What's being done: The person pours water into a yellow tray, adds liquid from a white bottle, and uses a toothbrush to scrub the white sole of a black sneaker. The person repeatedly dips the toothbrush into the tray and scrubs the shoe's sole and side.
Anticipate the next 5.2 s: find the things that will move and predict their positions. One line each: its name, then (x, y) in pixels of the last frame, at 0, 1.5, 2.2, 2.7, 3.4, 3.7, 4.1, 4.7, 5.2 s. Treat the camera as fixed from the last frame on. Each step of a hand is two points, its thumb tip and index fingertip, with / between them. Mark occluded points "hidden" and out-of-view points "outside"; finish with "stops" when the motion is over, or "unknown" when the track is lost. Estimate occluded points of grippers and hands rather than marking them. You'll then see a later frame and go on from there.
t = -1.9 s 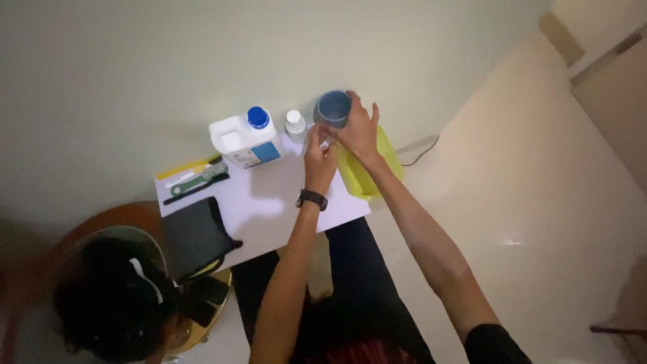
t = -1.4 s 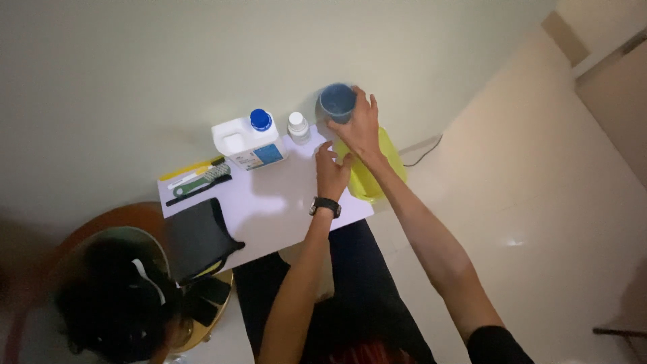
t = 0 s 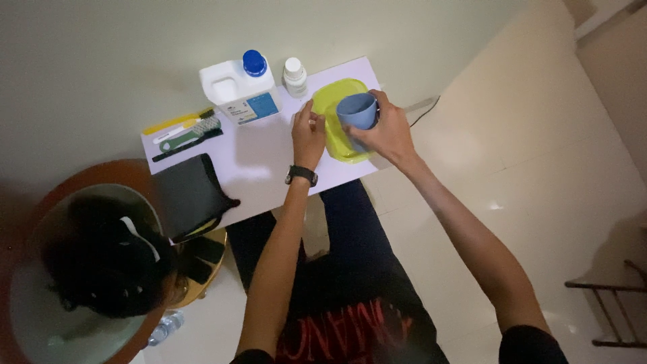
blue plastic mug: (357, 118) (359, 119) (360, 118) (361, 118) (361, 118) (361, 118) (361, 118) (361, 119) (364, 104)
right hand: (344, 127)/(368, 94) (346, 122)/(369, 94) (346, 120)/(369, 93) (346, 121)/(369, 94) (344, 120)/(368, 94) (344, 121)/(367, 97) (344, 120)/(367, 95) (345, 121)/(367, 96) (356, 118)/(373, 78)

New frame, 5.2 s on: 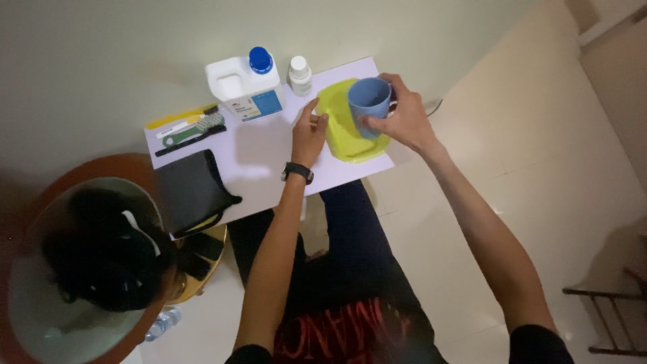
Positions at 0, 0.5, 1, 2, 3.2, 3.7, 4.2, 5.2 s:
blue plastic mug: (370, 103) (366, 63) (338, 53) stops
white jug with blue label: (246, 87) (246, 87) (246, 87) (249, 90) (255, 91) (259, 97) (233, 106) (305, 136)
blue screw cap: (260, 59) (260, 59) (260, 59) (259, 61) (260, 61) (257, 39) (284, 121) hidden
left hand: (323, 114)/(315, 98) (324, 114)/(319, 99) (326, 118)/(320, 101) (238, 70)/(223, 61) (246, 74)/(229, 70) (252, 83)/(236, 77) (219, 89)/(200, 92) (328, 118)/(302, 110)
right hand: (360, 118)/(378, 78) (351, 86)/(378, 39) (329, 75)/(348, 30) (244, 65)/(255, 51) (264, 69)/(230, 60) (260, 53)/(244, 39) (280, 131)/(284, 118) (296, 163)/(319, 141)

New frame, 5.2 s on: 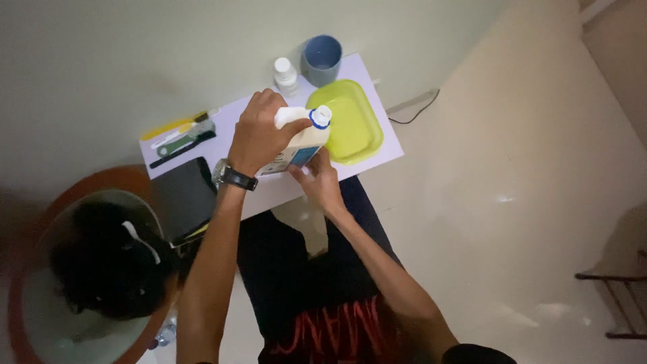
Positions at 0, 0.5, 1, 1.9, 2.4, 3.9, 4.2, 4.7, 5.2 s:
white jug with blue label: (295, 140) (303, 141) (302, 139) (306, 131) stops
left hand: (312, 121)/(286, 114) (328, 119)/(305, 112) (329, 116)/(310, 105) (335, 105)/(314, 99) stops
right hand: (287, 167)/(310, 143) (294, 164)/(312, 145) (294, 159)/(309, 146) (300, 148)/(321, 132) (298, 148)/(314, 133) (301, 142)/(318, 134) stops

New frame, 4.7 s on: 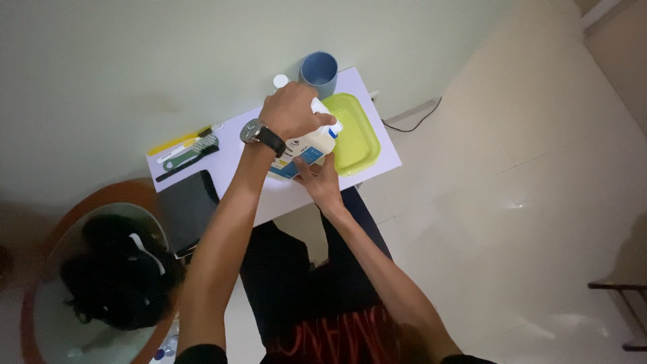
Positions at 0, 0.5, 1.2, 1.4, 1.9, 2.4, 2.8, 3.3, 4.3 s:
white jug with blue label: (303, 141) (304, 139) (303, 133) (303, 132) (303, 126) (302, 134) (297, 135) (297, 138) (226, 130)
left hand: (331, 119)/(315, 110) (331, 119)/(313, 110) (329, 107)/(311, 100) (329, 106)/(310, 98) (330, 104)/(309, 89) (324, 110)/(301, 104) (314, 111)/(294, 106) (312, 113)/(294, 108) (219, 108)/(204, 113)
right hand: (297, 153)/(314, 142) (295, 153)/(314, 140) (298, 151)/(324, 136) (295, 149)/(328, 137) (298, 150)/(318, 141) (295, 155)/(328, 135) (295, 158)/(324, 132) (297, 160)/(326, 137) (290, 137)/(282, 124)

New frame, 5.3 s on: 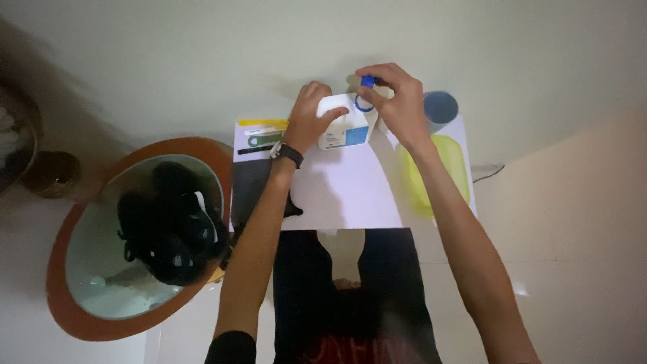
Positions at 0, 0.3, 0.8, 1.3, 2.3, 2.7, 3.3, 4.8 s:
blue screw cap: (368, 81) (365, 86) (363, 96) (362, 91) (364, 94) (364, 95) (364, 93) (360, 98)
left hand: (348, 109)/(333, 101) (347, 105)/(328, 96) (347, 105)/(328, 90) (347, 104)/(328, 90) (346, 104)/(327, 90) (346, 103)/(327, 92) (347, 102)/(327, 90) (129, 228)/(124, 220)
right hand: (359, 88)/(355, 74) (359, 91)/(365, 83) (367, 98)/(354, 86) (348, 89)/(370, 92) (358, 93)/(379, 84) (362, 99)/(368, 81) (354, 95)/(376, 85) (191, 234)/(185, 197)

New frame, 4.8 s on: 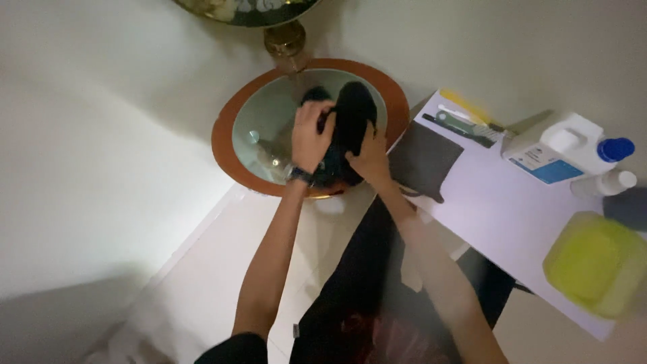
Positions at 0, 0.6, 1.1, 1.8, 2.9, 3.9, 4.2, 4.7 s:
black sneaker with white stripe: (354, 126) (393, 128) (532, 191) (518, 224) (520, 227) (496, 226) stops
left hand: (332, 112)/(334, 104) (348, 113)/(353, 104) (530, 194)/(501, 134) (509, 222)/(493, 169) (525, 250)/(523, 168) (471, 127)/(468, 130) (476, 127)/(474, 129) (475, 117)/(479, 114)
right hand: (349, 149)/(367, 118) (422, 134)/(423, 142) (543, 217)/(531, 212) (524, 232)/(515, 233) (535, 227)/(517, 218) (544, 215)/(519, 214) (543, 212)/(515, 209) (539, 213)/(513, 212)

